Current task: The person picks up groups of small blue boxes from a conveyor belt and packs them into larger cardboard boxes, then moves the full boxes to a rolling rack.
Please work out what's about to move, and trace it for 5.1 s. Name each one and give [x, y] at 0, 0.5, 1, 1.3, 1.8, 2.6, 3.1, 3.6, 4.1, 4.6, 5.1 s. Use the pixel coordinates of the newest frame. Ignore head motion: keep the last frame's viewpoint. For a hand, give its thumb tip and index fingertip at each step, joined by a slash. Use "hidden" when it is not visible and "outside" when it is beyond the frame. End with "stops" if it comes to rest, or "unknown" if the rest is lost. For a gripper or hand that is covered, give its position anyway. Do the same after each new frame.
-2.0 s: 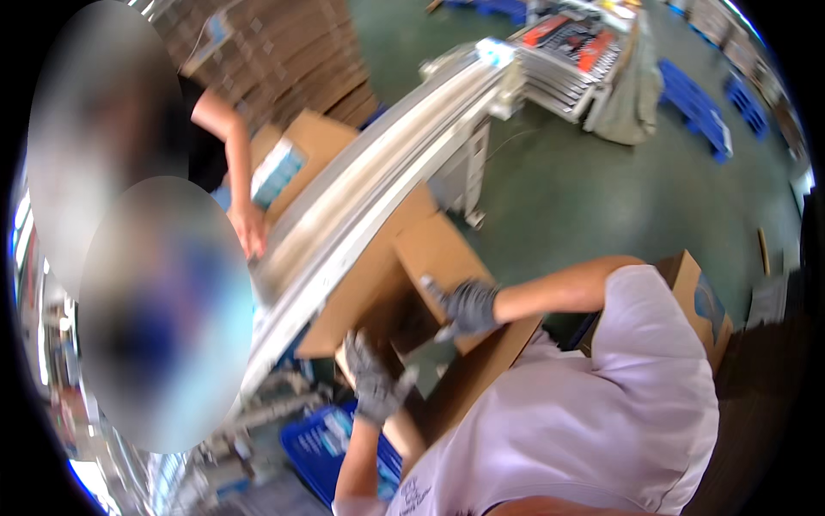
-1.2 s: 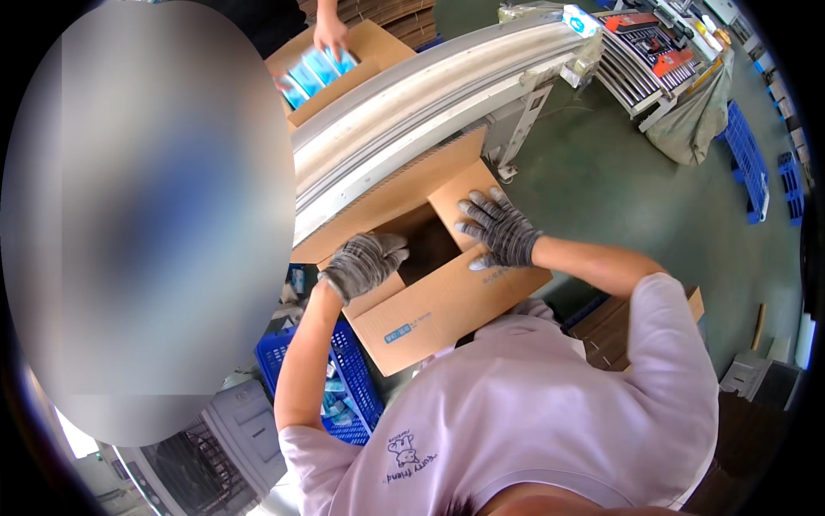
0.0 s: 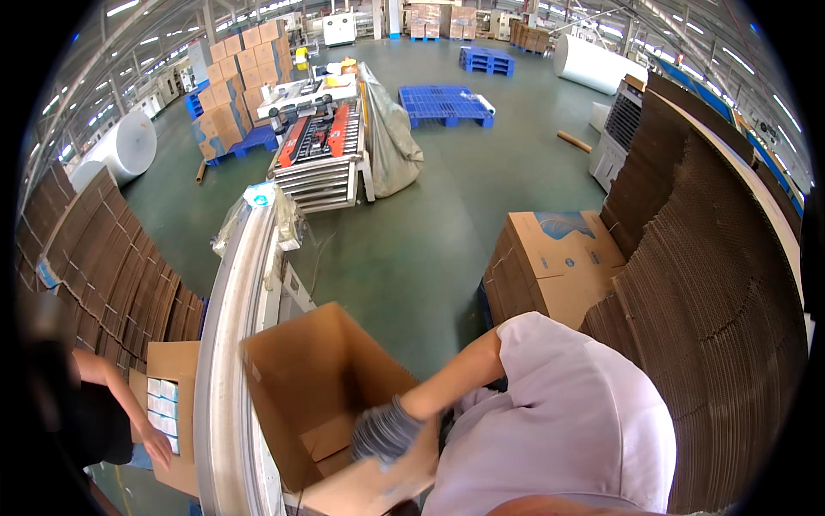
brown cardboard box: [338, 406] [337, 452] [341, 452] [353, 472] [337, 478] [332, 463] [333, 455] [349, 455] [342, 458] [328, 469] [338, 454]
left hand: [333, 467]/[315, 466] [320, 498]/[302, 501] [350, 492]/[330, 502] [360, 509]/outside [331, 478]/[334, 490] [384, 483]/[363, 496] [409, 480]/[376, 500] [408, 496]/[375, 508] [411, 484]/[368, 502] [400, 478]/[387, 494] [416, 485]/[401, 499]
right hand: [385, 469]/[367, 457] [423, 461]/[422, 455] [344, 384]/[325, 390] [355, 389]/[334, 393] [341, 386]/[321, 389] [344, 394]/[318, 397] [359, 379]/[351, 374] [338, 409]/[326, 388] [348, 385]/[331, 373] [344, 403]/[331, 392] [357, 400]/[347, 386]

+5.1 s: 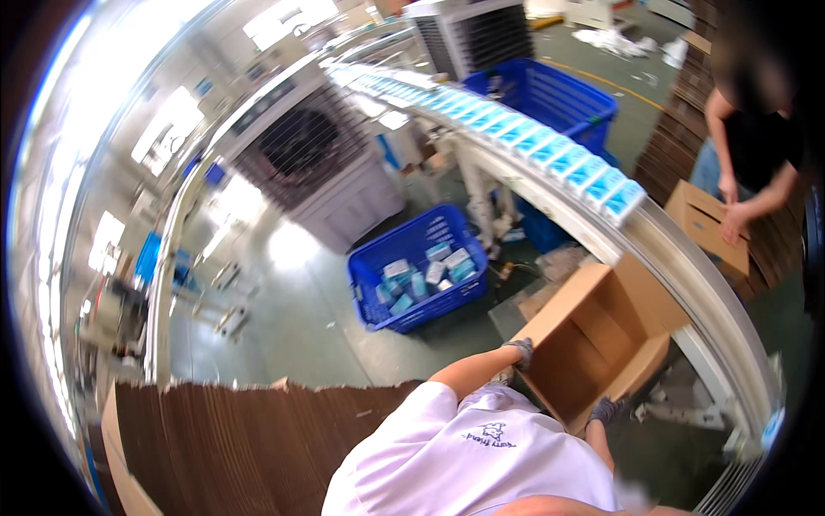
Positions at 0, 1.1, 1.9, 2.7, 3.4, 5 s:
brown cardboard box: [596, 346] [592, 350] [569, 334] stops
bunch of blue tissue packs: hidden [718, 247] [657, 231] [640, 166] [633, 189] [553, 350]
left hand: [523, 368]/[524, 345] outside [617, 225]/[625, 204] [616, 160]/[610, 151] [605, 173]/[593, 177] [560, 284]/[566, 280]
right hand: [606, 397]/[619, 400] [604, 399]/[628, 396] [642, 374]/[668, 370] [661, 203]/[693, 195] [672, 228]/[666, 226] [598, 341]/[594, 343]

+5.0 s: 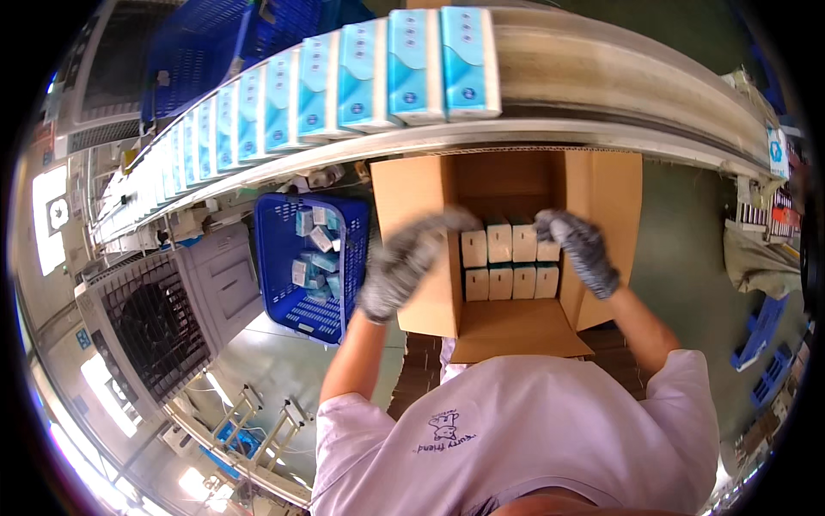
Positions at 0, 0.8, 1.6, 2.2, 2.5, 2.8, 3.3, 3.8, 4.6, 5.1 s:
bunch of blue tissue packs: [393, 72] [423, 15] [476, 30] [518, 192] [507, 189] stops
bunch of blue tissue packs: hidden hidden hidden hidden [291, 92] [319, 81] [297, 44] [231, 111] [549, 265] [523, 281]
left hand: [461, 244]/[458, 218] [346, 51]/[326, 35] [318, 19]/[375, 4] [491, 207]/[471, 191] [432, 203]/[431, 178] [294, 97]/[259, 103] [234, 78]/[238, 79] [166, 128]/[199, 112] [461, 248]/[496, 247] [392, 235]/[399, 212]
right hand: [556, 233]/[549, 225] [549, 21]/outside [589, 6]/[548, 5] [571, 176]/[560, 183] [558, 217]/[555, 200] [510, 97]/[505, 64] [408, 27]/outside [315, 49]/[328, 41] [601, 249]/[570, 250] [597, 258]/[589, 238]

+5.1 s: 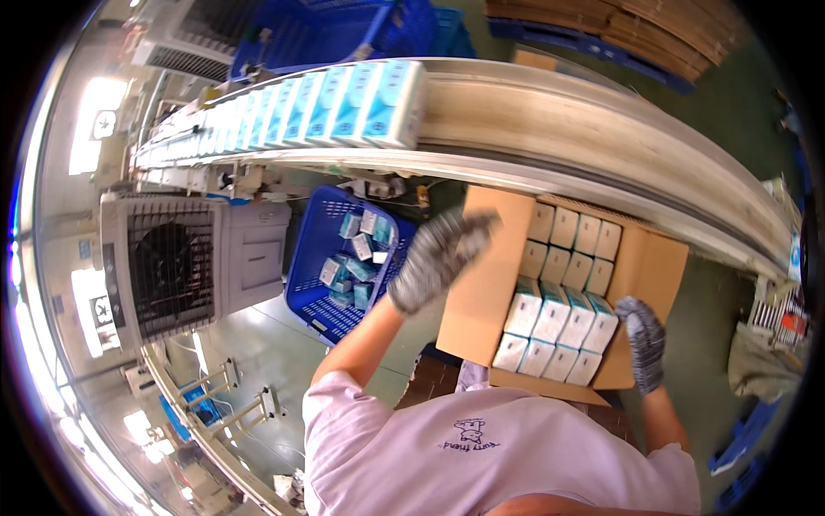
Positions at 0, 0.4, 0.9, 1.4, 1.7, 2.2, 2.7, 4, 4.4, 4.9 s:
single blue tissue pack: [396, 103] [420, 98] [463, 94] [499, 98] [529, 103] [627, 127] [670, 224] hidden hidden hidden
bunch of blue tissue packs: hidden [341, 105] [341, 105] [341, 105] [341, 105] [341, 105] [341, 105] [603, 88] [521, 93] [566, 100]
left hand: [487, 250]/[494, 234] [440, 138]/[413, 108] [483, 146]/[458, 113] [516, 151]/[496, 116] [536, 160]/[520, 121] [592, 209]/[575, 136] [561, 289]/[563, 219] [566, 97]/[531, 66] [452, 92]/[447, 95] [462, 63]/[502, 70]
right hand: [632, 318]/[628, 301] [585, 187]/[578, 172] [510, 70]/[490, 61] [537, 75]/[532, 69] [559, 88]/[551, 72] [641, 139]/[636, 118] [650, 220]/[651, 202] [688, 143]/[688, 121] [612, 101]/[588, 93] [650, 108]/[625, 97]

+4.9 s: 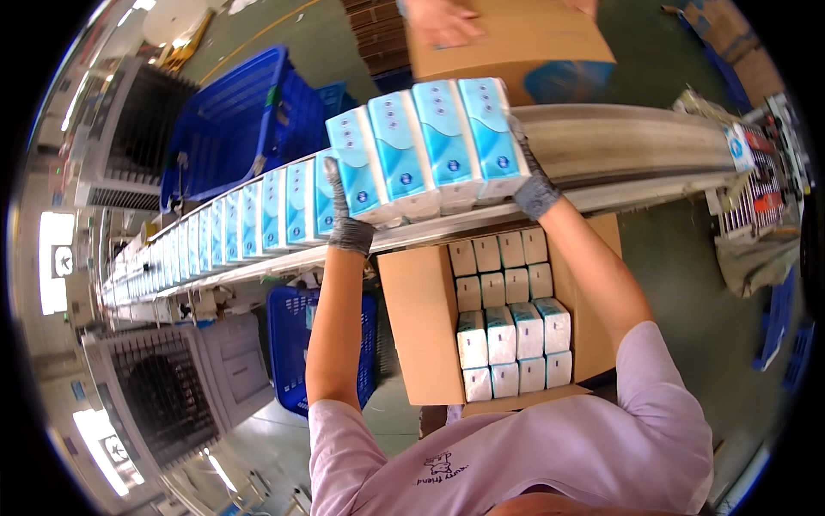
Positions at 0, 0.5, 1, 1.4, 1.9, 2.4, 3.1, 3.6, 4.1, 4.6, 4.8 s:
brown cardboard box: [505, 316] [505, 316] [500, 327] [506, 322] [529, 319] [515, 319] [475, 341] [509, 341] [557, 344] [692, 348] [714, 321]
bunch of blue tissue packs: [514, 351] [514, 351] [514, 351] [514, 351] [545, 331] hidden hidden hidden hidden hidden hidden
bunch of blue tissue packs: [428, 148] [518, 299] [501, 289] [522, 298] [540, 306] hidden hidden hidden hidden hidden hidden
left hand: [325, 160]/[367, 146] [458, 320]/[448, 296] [503, 247]/[503, 224] [481, 323]/[473, 296] [502, 303]/[488, 277] [525, 324]/[484, 280] [441, 343]/[384, 342] [410, 346]/[407, 336] [488, 333]/[497, 326] [689, 279]/[664, 290] [712, 252]/[689, 263]
right hand: [506, 116]/[484, 115] [575, 291]/[573, 278] [535, 411]/[537, 390] [506, 336]/[515, 303] [589, 306]/[599, 290] [553, 313]/[567, 296] [537, 300]/[556, 284] [592, 279]/[594, 276] [639, 275]/[629, 279] [729, 362]/[723, 363] [745, 352]/[734, 353]

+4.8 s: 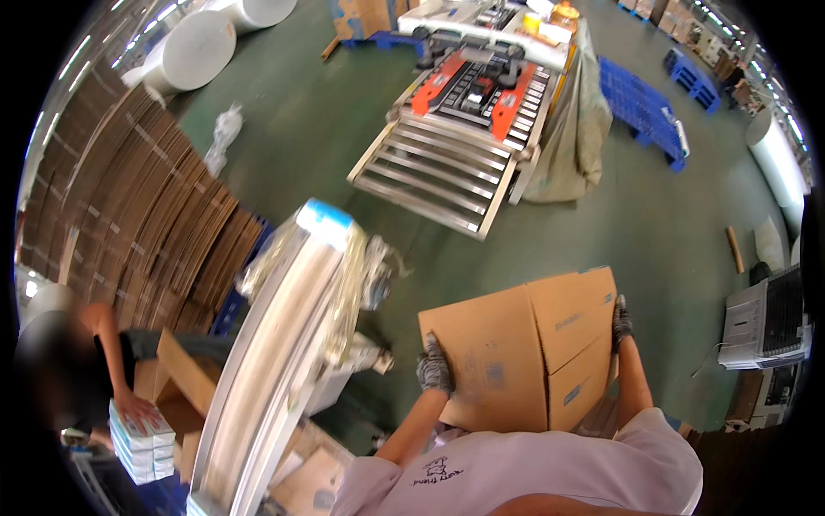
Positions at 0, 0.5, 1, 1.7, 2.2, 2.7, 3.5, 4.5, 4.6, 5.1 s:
brown cardboard box: [522, 355] [484, 210] [443, 114] [457, 82] [474, 77] hidden hidden hidden hidden hidden
flattened cardboard box: hidden hidden hidden hidden hidden hidden hidden [298, 513] [293, 508] outside
left hand: [428, 337]/[432, 352] [395, 219]/[411, 231] [421, 139]/[405, 160] [441, 167]/[446, 166] [497, 314]/[499, 315] [583, 514]/outside unknown
right hand: [618, 294]/[612, 300] [543, 150]/[550, 153] [446, 86]/[456, 83] [444, 113]/[437, 99] [485, 139]/[477, 133] [455, 327]/[447, 332] outside [378, 471]/[374, 455] [369, 478]/[363, 462] [356, 510]/[363, 491]

